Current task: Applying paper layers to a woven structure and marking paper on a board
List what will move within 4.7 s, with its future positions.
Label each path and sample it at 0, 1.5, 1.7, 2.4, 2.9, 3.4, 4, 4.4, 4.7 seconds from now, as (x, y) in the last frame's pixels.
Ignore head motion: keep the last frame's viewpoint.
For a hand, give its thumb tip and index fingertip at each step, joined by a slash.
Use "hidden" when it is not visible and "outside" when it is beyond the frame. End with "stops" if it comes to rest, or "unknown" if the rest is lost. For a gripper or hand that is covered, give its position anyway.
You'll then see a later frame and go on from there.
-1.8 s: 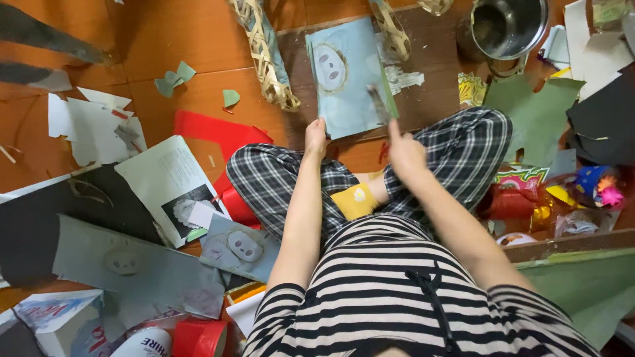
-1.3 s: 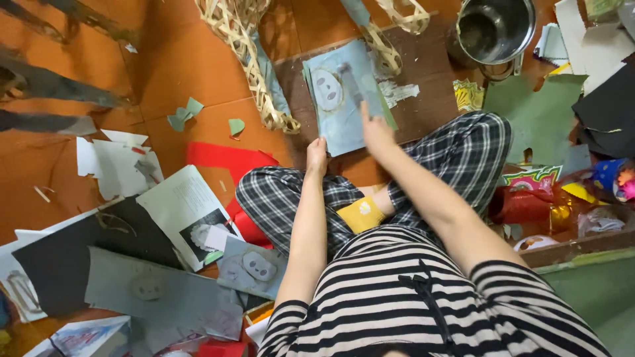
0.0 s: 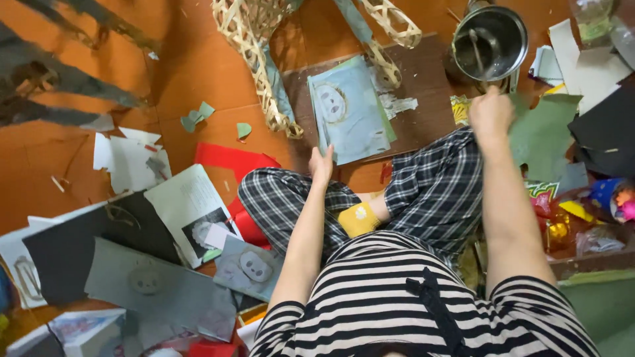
small blue printed paper sheet: (349, 111) (328, 156) (306, 146) (299, 125) (294, 133) (281, 103) (287, 99) (293, 106) (295, 107)
metal glue tongs: (478, 60) (479, 86) stops
woven bamboo animal frame: (260, 15) (260, 15) (260, 15) (259, 0) (268, 22) (273, 38) (276, 46) (280, 35) (287, 35)
left hand: (332, 144)/(322, 147) (300, 144)/(312, 147) (281, 131)/(280, 126) (278, 91)/(267, 68) (264, 110)/(244, 104) (292, 115)/(268, 110) (315, 105)/(272, 102) (311, 101)/(284, 101) (315, 103)/(288, 104)
right hand: (481, 96)/(486, 88) (295, 115)/(308, 120) (276, 97)/(273, 92) (272, 70)/(258, 40) (277, 109)/(282, 80) (273, 109)/(290, 92) (322, 153)/(316, 119) (319, 151)/(323, 119) (312, 117)/(315, 111)

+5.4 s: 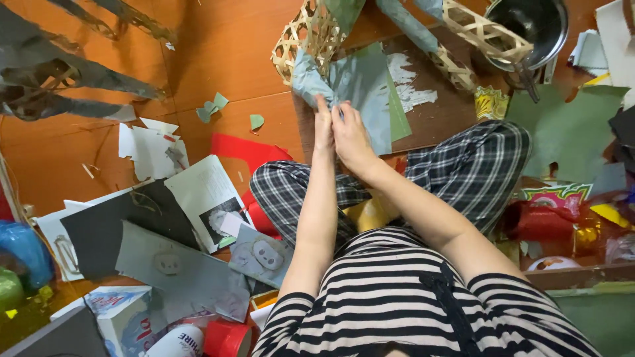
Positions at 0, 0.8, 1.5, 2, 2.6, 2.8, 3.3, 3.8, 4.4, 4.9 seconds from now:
small blue printed paper sheet: (315, 87) (310, 115) (183, 73) outside stops
long blue printed paper sheet: (183, 271) (183, 271) (183, 271) (183, 271) (169, 317) (163, 315) (233, 173) (355, 92) (366, 87) (366, 81)
metal glue tongs: (525, 77) (525, 77) (525, 77) (525, 77) (525, 77) (525, 77) (525, 77) (525, 77) (540, 53) (510, 55)
woven bamboo animal frame: (325, 25) (318, 7) (196, 19) outside stops
left hand: (322, 87)/(320, 95) (363, 150)/(356, 133) (280, 89)/(260, 81) (198, 287)/(202, 282) (215, 297)/(219, 297) (204, 295)/(203, 300) (288, 150)/(291, 144) (310, 132)/(304, 124) (294, 119)/(280, 118) (293, 121)/(281, 116)
right hand: (330, 120)/(332, 105) (517, 62)/(533, 47) (367, 95)/(381, 65) (388, 140)/(390, 149) (358, 149)/(358, 153) (354, 148)/(353, 151) (321, 170)/(321, 158) (420, 91)/(429, 59) (550, 70)/(557, 69) (516, 69)/(512, 71)

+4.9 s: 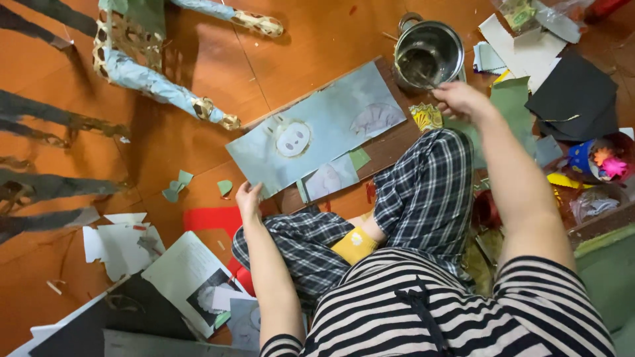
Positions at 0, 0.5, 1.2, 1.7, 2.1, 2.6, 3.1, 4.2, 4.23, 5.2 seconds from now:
metal glue tongs: (425, 81) (399, 113) (366, 153) (356, 111) (378, 71) (429, 75) (332, 148) (315, 138) (324, 139) (424, 75)
right hand: (433, 91)/(431, 93) (372, 172)/(371, 169) (370, 174)/(369, 166) (366, 137)/(367, 138) (394, 110)/(394, 84) (449, 84)/(453, 87) (362, 174)/(351, 158) (333, 154)/(335, 150) (337, 145)/(340, 143) (439, 96)/(436, 89)

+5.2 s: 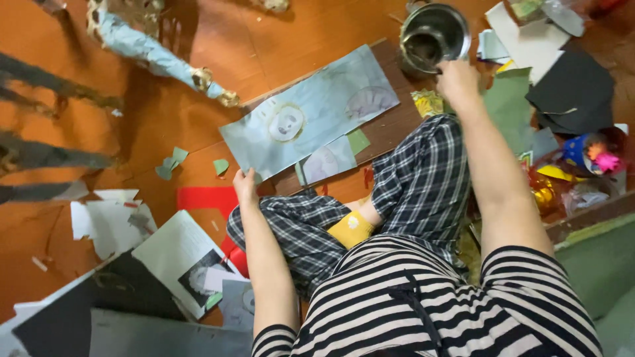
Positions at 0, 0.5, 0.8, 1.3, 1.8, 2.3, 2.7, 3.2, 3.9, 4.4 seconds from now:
metal glue tongs: (427, 60) (346, 124) (301, 160) (285, 145) (268, 139) (290, 175) (326, 159) (293, 130) (315, 126) (321, 142)
left hand: (252, 164)/(251, 163) (258, 160)/(250, 158) (265, 164)/(252, 159) (272, 163)/(264, 155) (271, 161)/(266, 154) (258, 160)/(262, 156) (264, 157)/(261, 153) (262, 157)/(259, 154) (253, 156)/(249, 153) (250, 158)/(249, 158)
right hand: (441, 81)/(438, 74) (359, 145)/(358, 133) (329, 187)/(314, 163) (326, 160)/(302, 151) (306, 153)/(287, 143) (329, 190)/(317, 180) (353, 183)/(347, 169) (331, 155)/(311, 138) (342, 139)/(338, 129) (344, 165)/(339, 151)

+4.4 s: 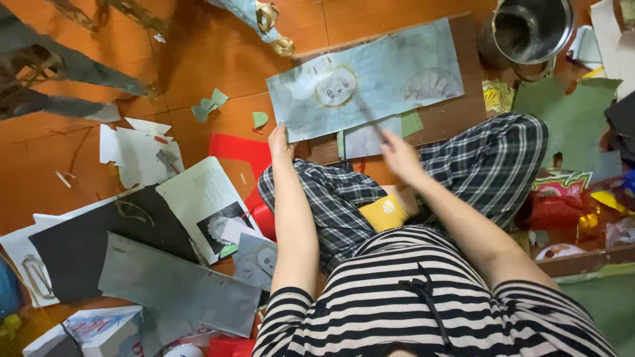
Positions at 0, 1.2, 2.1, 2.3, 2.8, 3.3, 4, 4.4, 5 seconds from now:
small blue printed paper sheet: (238, 8) outside (267, 47) (266, 67) hidden hidden hidden hidden hidden
long blue printed paper sheet: (364, 80) (352, 63) stops
metal glue tongs: (367, 117) (514, 35) (504, 40) stops
woven bamboo animal frame: (248, 14) outside (194, 9) (199, 43) (326, 12) (347, 28) (373, 43) (380, 59) outside
left hand: (284, 118)/(282, 117) (219, 22)/(237, 19) (335, 87)/(336, 101) (350, 70)/(346, 81) (347, 115)/(322, 99) (342, 119)/(328, 100) (348, 138)/(339, 124) (299, 122)/(285, 106) (281, 92)/(275, 95)
right hand: (385, 147)/(383, 131) (498, 70)/(512, 42) (329, 74)/(315, 24) (334, 95)/(315, 45) (377, 113)/(384, 83) (378, 117)/(375, 102) (386, 139)/(390, 130) (430, 85)/(432, 74) (428, 58)/(438, 51)

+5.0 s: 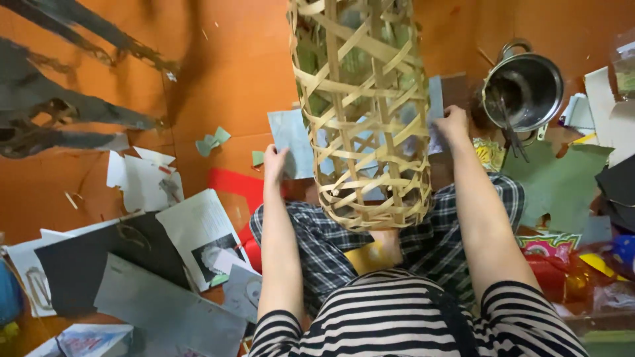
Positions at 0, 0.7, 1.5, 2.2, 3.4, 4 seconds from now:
long blue printed paper sheet: (357, 134) (365, 176) (359, 62) outside hidden hidden
woven bamboo animal frame: (362, 99) (362, 99) (355, 62) (350, 28) (311, 193) (312, 226)
left hand: (290, 140)/(284, 142) (254, 166)/(241, 142) (243, 149)/(231, 125) (272, 115)/(258, 91) (343, 187)/(344, 150) (337, 199)/(355, 162)
right hand: (429, 118)/(439, 113) (469, 124)/(466, 96) (465, 105)/(458, 79) (437, 70)/(427, 47) (377, 208)/(353, 151) (342, 231)/(332, 193)

